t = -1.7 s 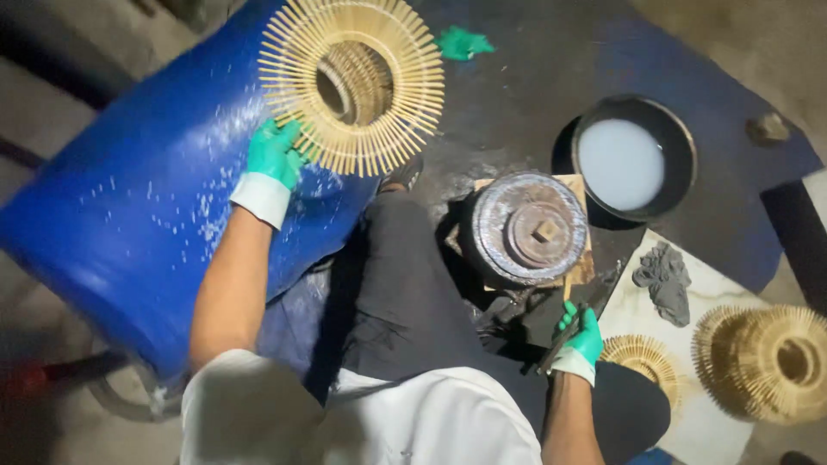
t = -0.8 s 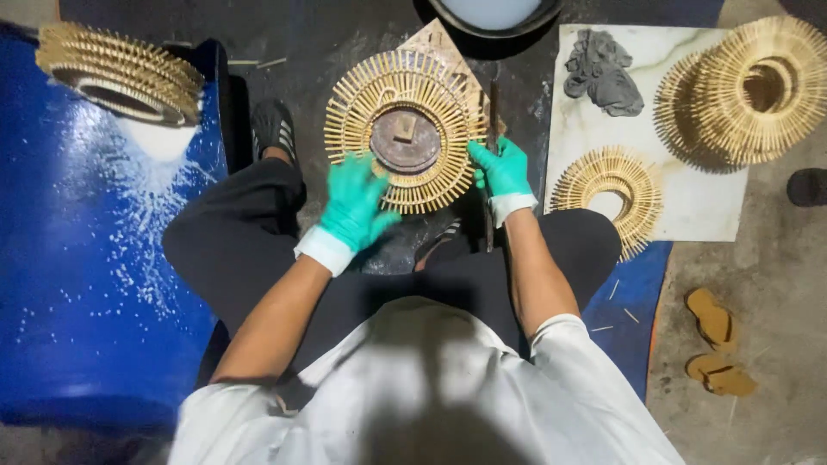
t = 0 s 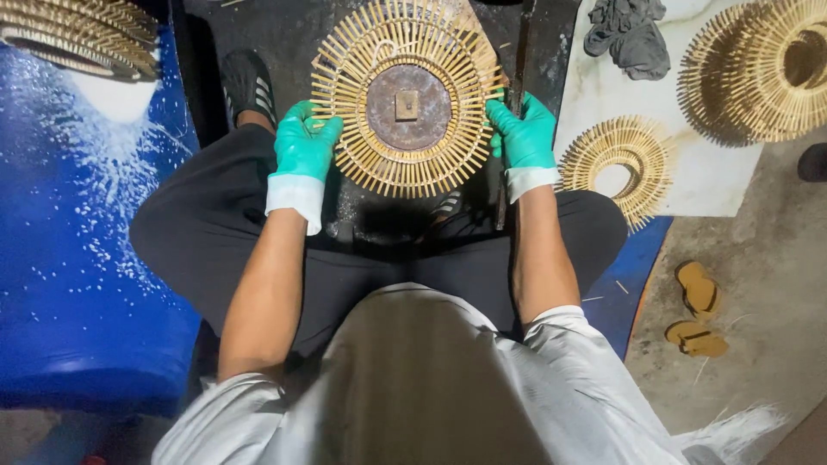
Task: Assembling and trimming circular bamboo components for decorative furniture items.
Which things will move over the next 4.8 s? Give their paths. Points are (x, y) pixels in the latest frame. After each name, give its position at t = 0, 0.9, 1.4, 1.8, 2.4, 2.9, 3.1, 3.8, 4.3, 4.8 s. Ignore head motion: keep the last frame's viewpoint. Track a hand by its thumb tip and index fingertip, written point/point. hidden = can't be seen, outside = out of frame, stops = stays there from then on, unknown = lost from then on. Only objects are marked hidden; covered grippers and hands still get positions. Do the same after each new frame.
spoked bamboo ring: (408, 98) (409, 109) (409, 103) (406, 112) (393, 120) (401, 116) (395, 112) (398, 109) (396, 100) (400, 95)
long dark knife: (513, 116) (515, 108) (499, 78) (489, 113) (477, 124) (488, 117) (500, 153) (486, 189) (496, 200) (499, 198)
brown metal disc with square knob: (408, 107) (412, 113) (410, 107) (408, 116) (390, 123) (399, 120) (390, 112) (397, 111) (392, 101) (394, 95)
left hand: (337, 122)/(320, 102) (433, 153)/(432, 90) (433, 150)/(429, 94) (432, 153)/(443, 86) (412, 165)/(420, 103) (413, 159)/(436, 107) (380, 155)/(426, 117) (403, 103)/(394, 62) (383, 139)/(411, 82) (408, 138)/(420, 88)
right hand: (492, 102)/(497, 96) (480, 111)/(515, 100) (463, 102)/(507, 78) (462, 113)/(470, 98) (445, 122)/(473, 110) (454, 126)/(477, 115) (509, 128)/(495, 135) (497, 191)/(485, 165) (505, 202)/(496, 183) (506, 201)/(496, 182)

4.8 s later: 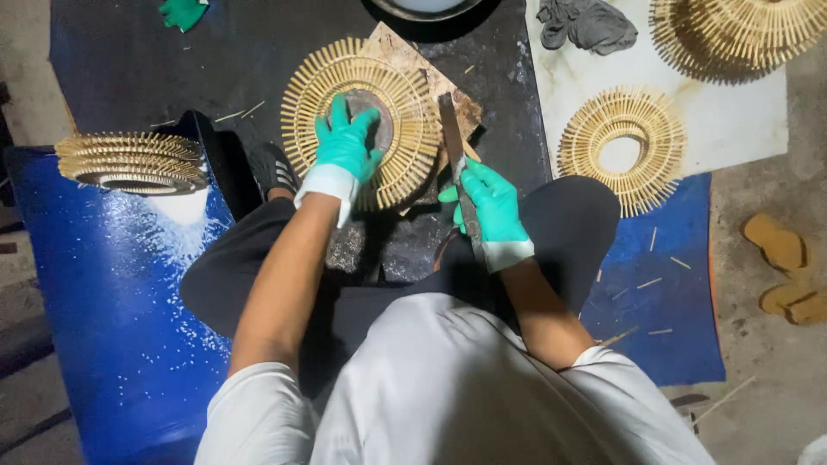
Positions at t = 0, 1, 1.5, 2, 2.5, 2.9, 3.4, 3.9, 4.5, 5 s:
spoked bamboo ring: (360, 124) (369, 122) (372, 125) (376, 126) (371, 122) (370, 122) (372, 131) (372, 133) (374, 139) (369, 140)
long dark knife: (460, 174) (469, 192) (448, 189) (454, 186) (457, 199) (470, 197) (461, 187) (466, 187) (446, 184) (452, 194)
brown metal disc with square knob: (358, 127) (369, 123) (372, 127) (375, 126) (371, 123) (371, 123) (372, 133) (372, 134) (372, 140) (368, 142)
left hand: (380, 156)/(375, 113) (381, 156)/(367, 107) (394, 159)/(383, 118) (391, 161)/(389, 120) (393, 155)/(386, 109) (387, 157)/(387, 114) (393, 159)/(359, 104) (389, 161)/(363, 108) (394, 170)/(365, 119) (386, 172)/(360, 114)
right hand: (464, 174)/(455, 162) (474, 184)/(465, 172) (445, 171)/(437, 163) (447, 162)/(437, 157) (460, 174)/(452, 162) (475, 181)/(463, 174) (465, 172)/(454, 160) (470, 175)/(462, 161) (448, 178)/(436, 170) (452, 179)/(441, 174)

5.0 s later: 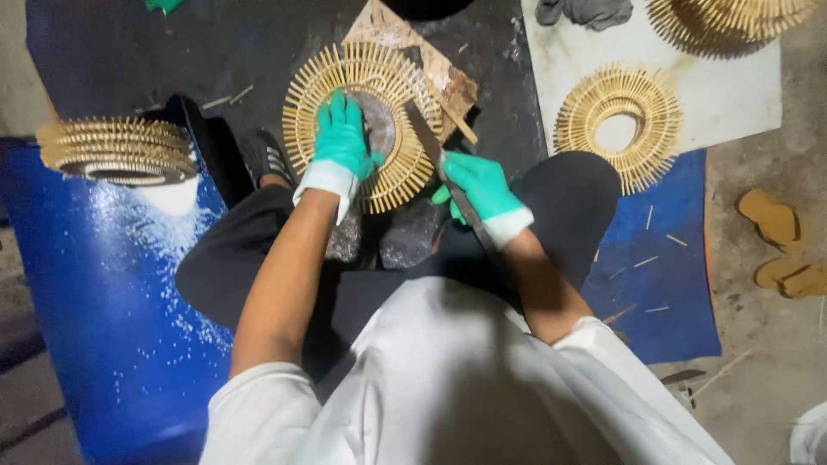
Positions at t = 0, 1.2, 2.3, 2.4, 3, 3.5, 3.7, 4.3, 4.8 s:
long dark knife: (447, 178) (455, 161) (443, 166) (456, 158) (449, 147) (445, 147) (456, 161) (464, 174) (463, 176)
left hand: (381, 159)/(351, 99) (369, 163)/(361, 104) (377, 155)/(347, 98) (377, 153)/(345, 96) (384, 148)/(346, 94) (378, 151)/(353, 90) (379, 150)/(350, 90) (364, 150)/(371, 92) (388, 143)/(359, 86)
right hand: (446, 163)/(435, 159) (457, 147)/(447, 144) (445, 155)/(433, 147) (461, 147)/(446, 140) (453, 147)/(442, 137) (445, 135)/(430, 134) (459, 146)/(446, 150) (465, 157)/(451, 156) (462, 159)/(450, 161)

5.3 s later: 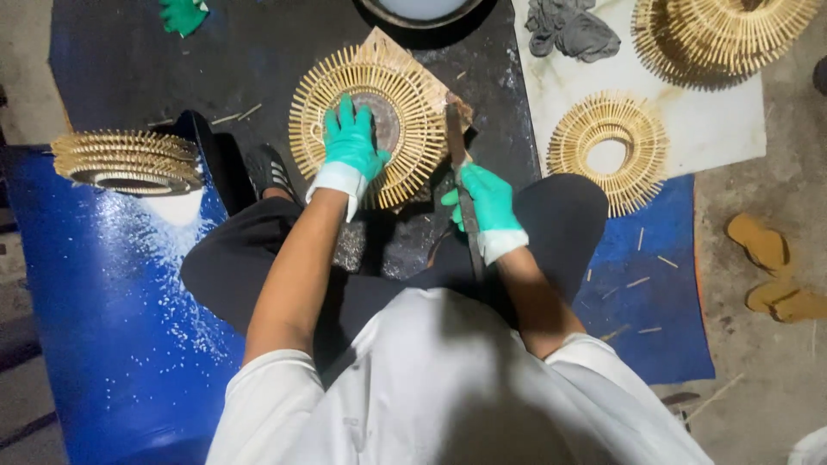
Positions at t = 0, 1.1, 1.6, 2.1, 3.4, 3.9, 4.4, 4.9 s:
spoked bamboo ring: (368, 127) (376, 126) (397, 112) (406, 99) (378, 107) (363, 85) stops
long dark knife: (464, 189) (495, 200) (528, 62) (493, 55) (438, 28) (432, 12) (432, 12) (439, 43)
brown metal disc with square knob: (367, 127) (373, 127) (374, 91) stops
left hand: (387, 159)/(363, 107) (385, 159)/(389, 121) (350, 124)/(346, 114) (345, 111)/(344, 98) (333, 115)/(328, 100) (339, 76)/(339, 66) (342, 78)/(344, 66) (390, 173)/(397, 128)
right hand: (464, 170)/(456, 165) (493, 149)/(483, 146) (519, 67)/(530, 36) (490, 66)/(495, 24) (427, 6)/outside (370, 36)/(383, 35) (370, 43)/(385, 46) outside

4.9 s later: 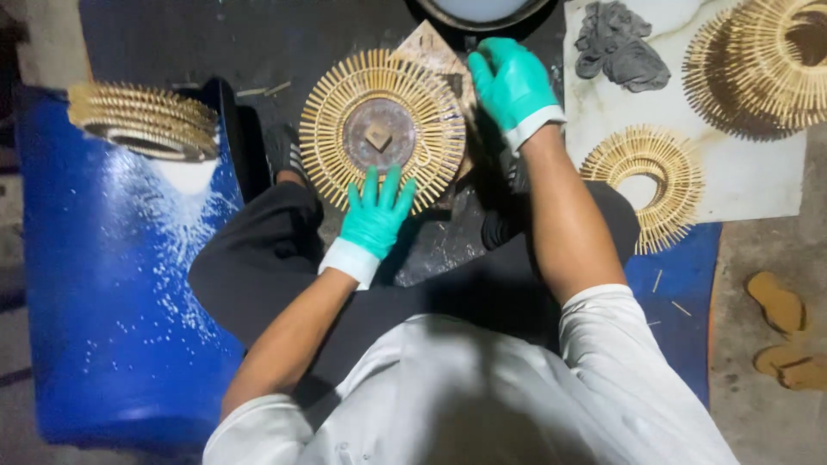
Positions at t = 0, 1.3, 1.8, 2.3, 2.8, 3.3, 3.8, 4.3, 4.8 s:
spoked bamboo ring: (382, 132) (374, 151) (377, 146) (367, 141) (363, 155) (390, 146) (389, 142) (400, 147) (404, 143)
long dark knife: (476, 110) (477, 127) (480, 130) (475, 88) (475, 90) (474, 93) (485, 98) stops
brown metal disc with square knob: (380, 136) (380, 136) (378, 148) (361, 146) (363, 163) (388, 150) (391, 146) (403, 152) (405, 146)
left hand: (399, 225)/(415, 184) (334, 169)/(302, 139) (392, 192)/(379, 118) (367, 157)/(353, 131) (222, 155)/(278, 145) (344, 150)/(306, 128) (401, 162)/(368, 121) (425, 170)/(376, 106) (422, 169)/(370, 110)
right hand: (473, 57)/(482, 48) (437, 124)/(461, 116) (439, 128)/(466, 118) (456, 92)/(477, 90) (442, 87)/(435, 105) (472, 89)/(480, 90) (451, 119)/(473, 123) (441, 106)/(464, 114) (477, 113)/(497, 131)

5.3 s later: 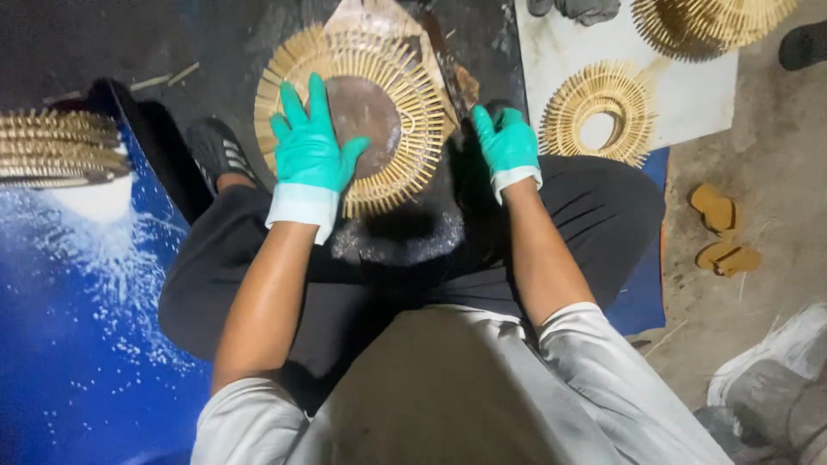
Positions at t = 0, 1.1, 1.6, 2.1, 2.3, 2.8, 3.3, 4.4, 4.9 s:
spoked bamboo ring: (351, 121) (348, 154) (348, 154) (335, 128) (337, 119) (339, 120) (332, 111) (342, 118) (344, 112)
long dark knife: (463, 103) (409, 145) (606, 161) (471, 104) (488, 94) (484, 114) (507, 201) (515, 200) (532, 167)
brown metal disc with square knob: (353, 127) (355, 173) (355, 173) (335, 133) (339, 124) (342, 122) (333, 111) (342, 120) (345, 112)
flat bamboo stick: hidden (400, 146) (401, 158) (411, 125) (436, 116) (429, 122) (384, 179) (389, 183) (398, 155)
left hand: (370, 155)/(316, 80) (365, 107)/(360, 84) (342, 125)/(343, 99) (370, 157)/(319, 84) (365, 164)/(307, 85) (359, 162)/(331, 78) (368, 151)/(332, 75) (356, 166)/(355, 96) (366, 167)/(355, 94)
right hand: (474, 112)/(489, 131) (446, 195)/(450, 204) (527, 183)/(540, 113) (442, 133)/(450, 139) (472, 119)/(494, 115) (466, 127)/(474, 128) (432, 170)/(421, 152) (441, 170)/(432, 158) (450, 155)/(447, 140)

